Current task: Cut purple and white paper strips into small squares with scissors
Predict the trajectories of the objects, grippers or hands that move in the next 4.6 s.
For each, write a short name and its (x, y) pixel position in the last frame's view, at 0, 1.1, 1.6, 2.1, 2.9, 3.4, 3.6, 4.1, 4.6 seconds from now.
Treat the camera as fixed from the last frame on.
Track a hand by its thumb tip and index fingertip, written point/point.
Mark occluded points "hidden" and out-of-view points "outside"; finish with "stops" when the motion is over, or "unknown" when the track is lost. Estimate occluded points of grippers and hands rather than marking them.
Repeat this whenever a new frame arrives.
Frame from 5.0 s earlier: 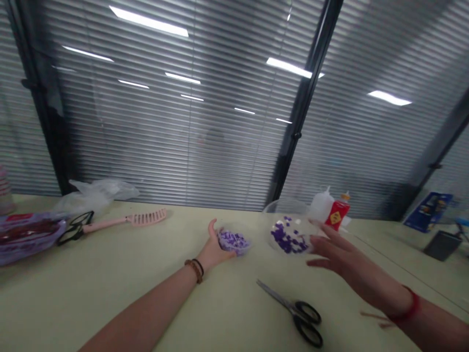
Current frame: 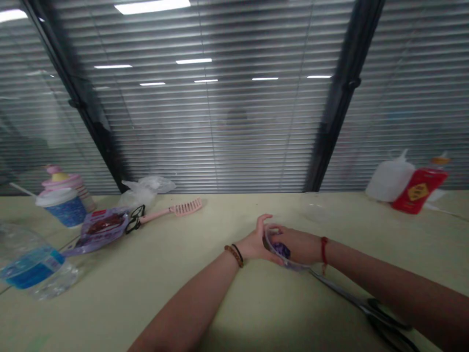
clear bowl of purple paper squares: (287, 250) (286, 252) (288, 249) (286, 248) (289, 249) (289, 248) (289, 248) (286, 245) (239, 248)
left hand: (284, 270)/(275, 216) (282, 273)/(275, 218) (284, 270)/(274, 217) (283, 272)/(275, 217) (284, 268)/(275, 217) (284, 267)/(275, 217) (284, 267)/(274, 217) (282, 263)/(271, 214) (239, 261)/(218, 219)
right hand: (275, 258)/(270, 251) (293, 264)/(272, 241) (292, 249)/(277, 235) (278, 259)/(269, 249) (289, 259)/(274, 234) (280, 244)/(279, 238) (283, 241)/(280, 233) (270, 246)/(266, 239) (231, 238)/(228, 230)

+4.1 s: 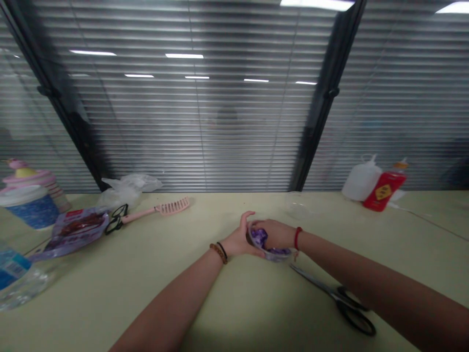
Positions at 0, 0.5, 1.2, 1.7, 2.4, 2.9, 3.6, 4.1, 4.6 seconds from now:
clear bowl of purple paper squares: (269, 242) (223, 247) (240, 274) stops
left hand: (265, 258)/(256, 213) (224, 258)/(205, 217) (222, 235)/(223, 224) (241, 259)/(243, 249) (236, 255)/(232, 252) (233, 262)/(233, 250) (235, 258)/(228, 250) (235, 258)/(228, 251) (240, 262)/(235, 255)
right hand: (255, 243)/(252, 237) (217, 236)/(214, 228) (231, 224)/(232, 222) (249, 236)/(249, 228) (239, 249)/(241, 244) (240, 255)/(242, 253) (233, 254)/(237, 251) (234, 257)/(236, 251) (238, 254)/(241, 249)

